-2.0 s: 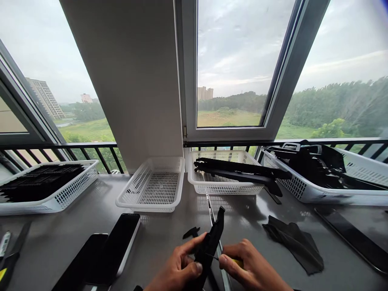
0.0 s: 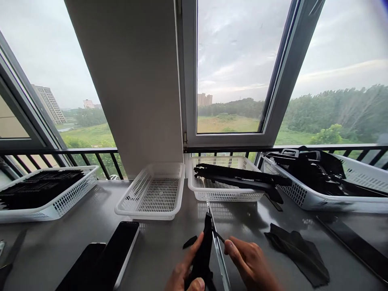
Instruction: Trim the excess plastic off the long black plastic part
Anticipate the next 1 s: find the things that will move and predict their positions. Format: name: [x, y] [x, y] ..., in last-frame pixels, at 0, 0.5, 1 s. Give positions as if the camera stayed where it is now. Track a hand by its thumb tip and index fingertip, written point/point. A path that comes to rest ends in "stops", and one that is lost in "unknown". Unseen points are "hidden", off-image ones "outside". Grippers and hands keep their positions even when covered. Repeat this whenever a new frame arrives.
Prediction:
yellow and black utility knife: [233, 251] [229, 255] [226, 259]

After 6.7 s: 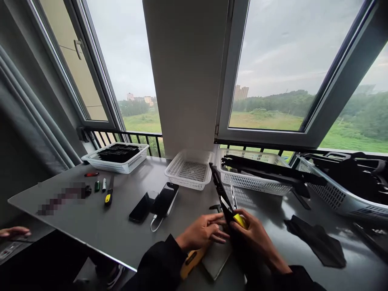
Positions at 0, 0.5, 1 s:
long black plastic part: [235, 230] [241, 241] [247, 225]
yellow and black utility knife: [238, 219] [238, 215] [248, 214]
left hand: [228, 227]/[231, 215] [130, 260]/[135, 246] [129, 261]/[141, 237]
right hand: [230, 221]/[230, 216] [231, 218]/[232, 211] [241, 214]/[239, 204]

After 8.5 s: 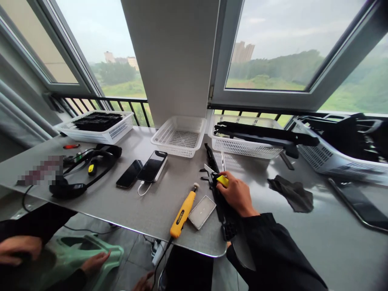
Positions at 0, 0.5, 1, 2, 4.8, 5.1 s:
long black plastic part: [223, 202] [222, 198] [221, 186] [217, 179] [206, 171] [204, 173]
yellow and black utility knife: [221, 179] [222, 179] [225, 166] [236, 181] [222, 201] [224, 206]
right hand: [220, 183]/[220, 176] [221, 183]/[219, 174] [218, 168]/[217, 164] [224, 176]/[243, 188] [209, 205]/[226, 211] [209, 204]/[225, 213]

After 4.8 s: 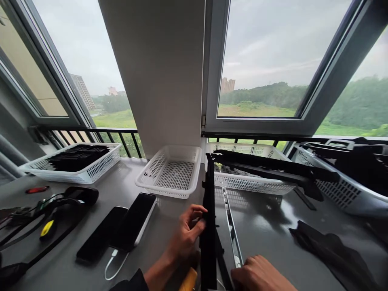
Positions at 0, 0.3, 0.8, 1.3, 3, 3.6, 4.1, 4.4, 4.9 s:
long black plastic part: [209, 230] [205, 233] [204, 234] [208, 231] [213, 237] [220, 245] [223, 247] [224, 247] [224, 242]
yellow and black utility knife: [238, 279] outside outside outside [238, 270] [244, 264] [244, 274] [246, 269] [247, 249]
left hand: [211, 220]/[207, 216] [205, 214]/[203, 209] [201, 209]/[198, 205] [207, 215]/[204, 197] [211, 227]/[212, 220] [213, 232]/[221, 239] [221, 241]/[232, 257] [218, 239]/[230, 258] [224, 257]/[221, 229]
right hand: [218, 290]/outside outside outside outside [229, 261]/[247, 288] [233, 260]/[249, 285] [234, 276]/[245, 289] [235, 261]/[251, 281] [234, 243]/[253, 266]

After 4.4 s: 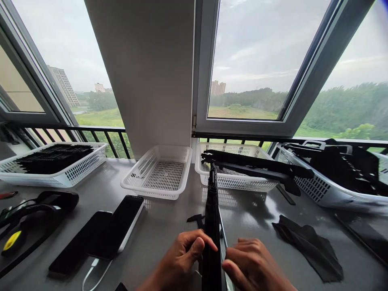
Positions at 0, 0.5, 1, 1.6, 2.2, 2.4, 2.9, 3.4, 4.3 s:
long black plastic part: [212, 247] [212, 242] [209, 242] [212, 241] [212, 238] [215, 236] [210, 235] [204, 236] [208, 233]
yellow and black utility knife: [233, 267] [234, 247] [236, 251] [235, 246] [235, 246] [234, 246] [230, 245] [230, 261] [232, 248]
left hand: [205, 239]/[217, 257] [211, 257]/[209, 229] [205, 259]/[210, 225] [205, 259]/[209, 229] [204, 261]/[207, 229] [213, 270]/[209, 230] [214, 265]/[198, 211] [207, 248]/[202, 208] [203, 249]/[212, 223]
right hand: [222, 260]/[238, 279] [221, 242]/[239, 263] [223, 244]/[240, 269] [223, 238]/[239, 263] [223, 239]/[241, 264] [223, 240]/[240, 264] [221, 237]/[230, 258] [213, 249]/[229, 263] [222, 239]/[237, 258]

